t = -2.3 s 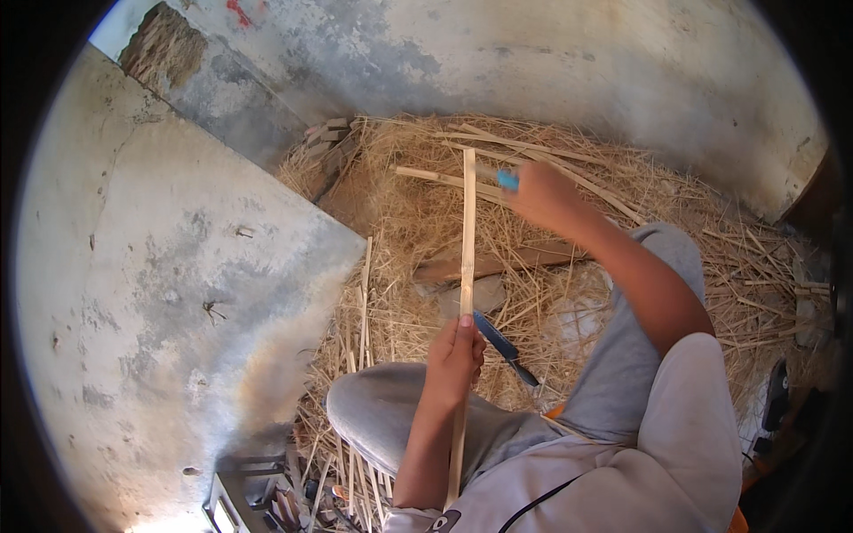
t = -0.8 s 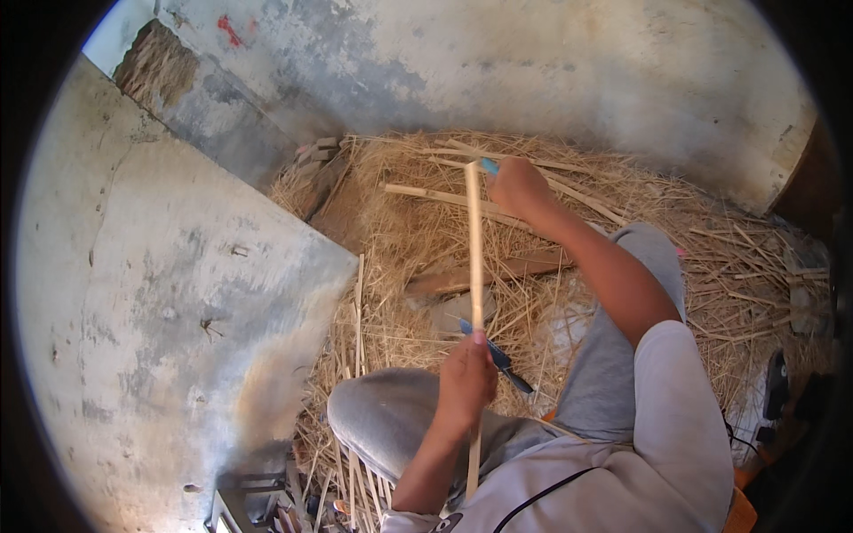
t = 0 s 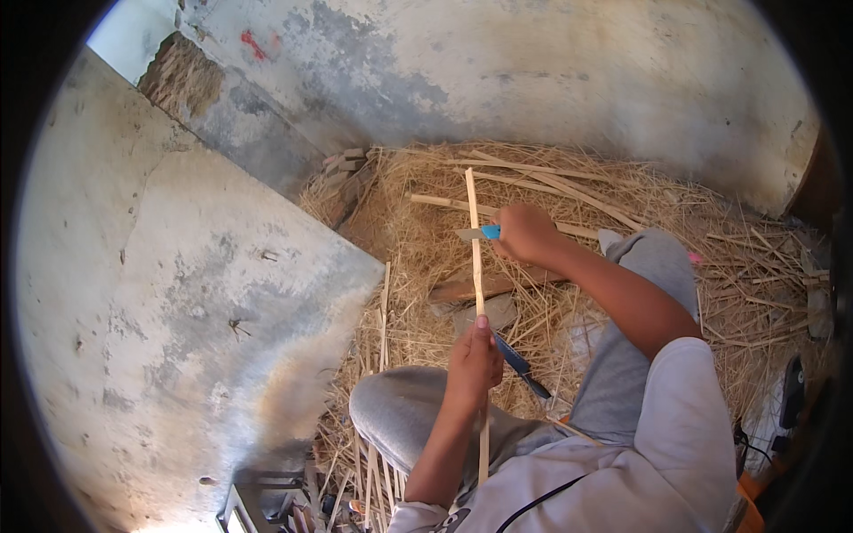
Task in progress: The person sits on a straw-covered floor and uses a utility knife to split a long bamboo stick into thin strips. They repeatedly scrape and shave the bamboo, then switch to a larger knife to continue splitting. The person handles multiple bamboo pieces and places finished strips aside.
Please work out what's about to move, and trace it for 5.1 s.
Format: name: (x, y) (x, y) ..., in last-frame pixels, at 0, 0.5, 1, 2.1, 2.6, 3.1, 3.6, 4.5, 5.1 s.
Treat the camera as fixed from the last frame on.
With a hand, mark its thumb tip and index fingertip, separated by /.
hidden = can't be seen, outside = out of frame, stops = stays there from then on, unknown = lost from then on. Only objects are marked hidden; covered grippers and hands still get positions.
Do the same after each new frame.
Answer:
blue utility knife: (493, 232) (509, 209) (517, 191) (526, 185) (524, 199) (517, 207) (582, 230) (633, 245) (627, 261)
thin shaved bamboo strip: (481, 317) (486, 325) (493, 331) (376, 343) (370, 443) hidden hidden hidden hidden
left hand: (481, 316)/(489, 345) (489, 324)/(497, 346) (498, 336)/(500, 353) (369, 329)/(385, 336) (356, 458)/(344, 467) (331, 420)/(328, 417) (460, 307)/(428, 295) (543, 369)/(533, 351) (543, 373)/(534, 359)
right hand: (500, 239)/(510, 241) (510, 220)/(521, 226) (530, 205)/(538, 212) (522, 199)/(539, 210) (509, 211)/(530, 220) (508, 210)/(530, 222) (588, 235)/(591, 233) (624, 249)/(626, 253) (618, 250)/(618, 254)

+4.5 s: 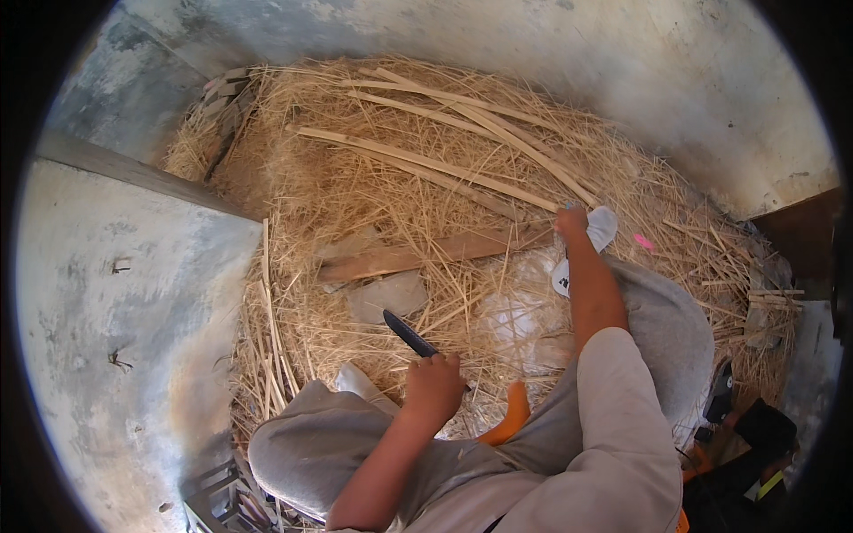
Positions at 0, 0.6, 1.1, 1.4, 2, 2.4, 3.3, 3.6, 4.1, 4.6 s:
blue utility knife: (570, 207) (561, 225) hidden hidden hidden (602, 211) (662, 124) (690, 72) hidden (757, 245)
wide bamboo slat: (496, 128) (496, 128) (496, 128) (486, 121) (485, 123) (491, 133) (476, 97) (560, 69) (709, 33) hidden
left hand: (464, 383)/(450, 359) (464, 388)/(453, 369) (462, 392)/(450, 368) (457, 393)/(445, 369) (459, 395)/(447, 369) (480, 396)/(470, 368) (504, 398)/(493, 372) (504, 398)/(492, 375) (492, 394)/(473, 377) (302, 359)/(309, 348)
right hand: (559, 209)/(559, 214) (552, 211)/(551, 213) (571, 207)/(577, 194) (571, 203)/(578, 191) (575, 206)/(580, 196) (581, 199)/(579, 196) (617, 135)/(619, 134) (696, 80)/(686, 71) unknown

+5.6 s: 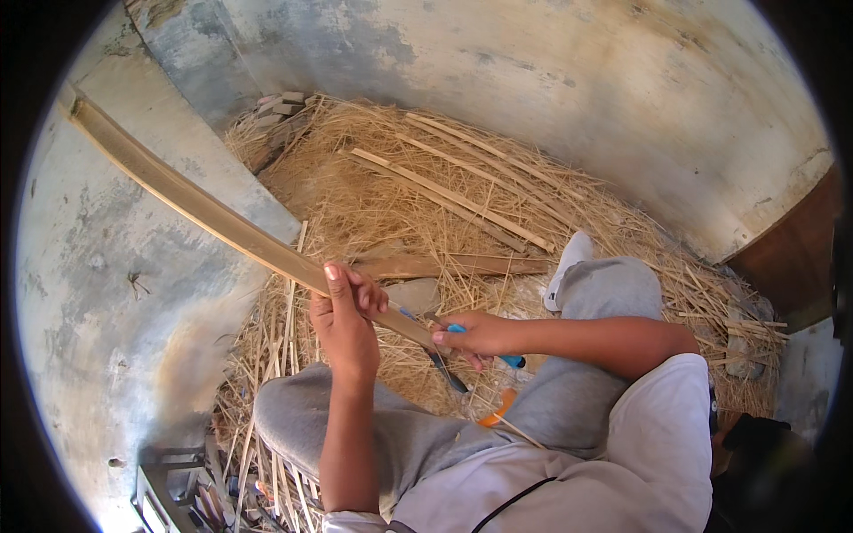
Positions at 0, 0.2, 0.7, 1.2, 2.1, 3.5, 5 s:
blue utility knife: (469, 336) (459, 323) (497, 319) (499, 309) (531, 255) (608, 192) (604, 189)
wide bamboo slat: (247, 237) (229, 233) (239, 242) (253, 241) (287, 218) (211, 280) (239, 278)
left hand: (326, 267)/(356, 285) (304, 276)/(346, 290) (287, 286)/(325, 302) (299, 281)/(336, 298) (326, 278)/(361, 303) (241, 292)/(283, 296) (263, 305)/(313, 311)
right hand: (437, 338)/(439, 349) (443, 331)/(448, 335) (477, 342)/(480, 336) (482, 332)/(484, 327) (512, 255)/(520, 250) (592, 182)/(588, 173) (587, 179)/(591, 179)

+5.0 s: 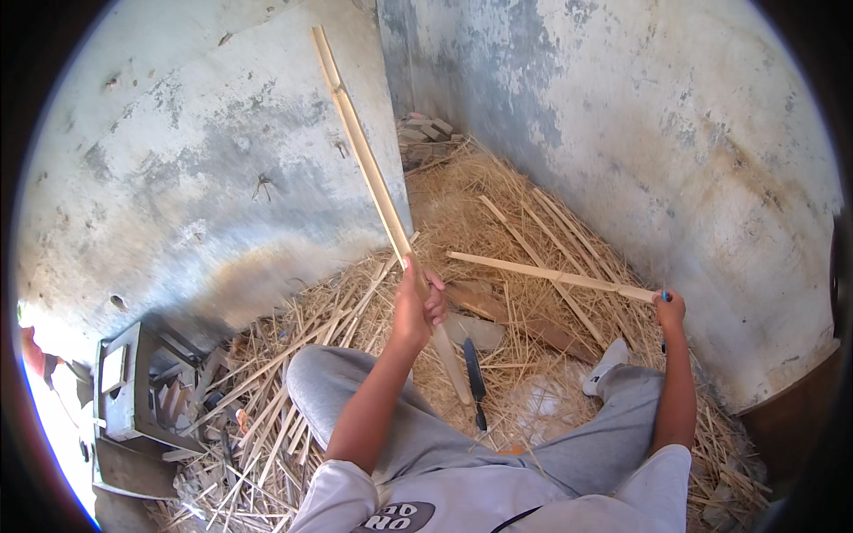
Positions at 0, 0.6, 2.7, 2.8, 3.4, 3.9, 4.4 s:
blue utility knife: (665, 306) (669, 284) (562, 405) (555, 408) (589, 406) (623, 387) (654, 347)
wide bamboo slat: (395, 229) (421, 270) (480, 347) (478, 347) (481, 341) (479, 332) (460, 318)
long pale bamboo slat: (554, 276) (574, 241) (503, 336) (497, 336) (500, 332) (529, 324) (579, 268)
left hand: (401, 258)/(434, 284) (412, 266)/(436, 281) (468, 327)/(475, 331) (466, 328)/(469, 331) (466, 324)/(470, 329) (453, 311)/(463, 314) (428, 286)/(444, 289)
right hand: (655, 294)/(658, 295) (679, 252)/(671, 257) (595, 388)/(571, 372) (587, 386)/(574, 374) (591, 382)/(591, 372) (635, 353)/(636, 340) (679, 315)/(675, 310)

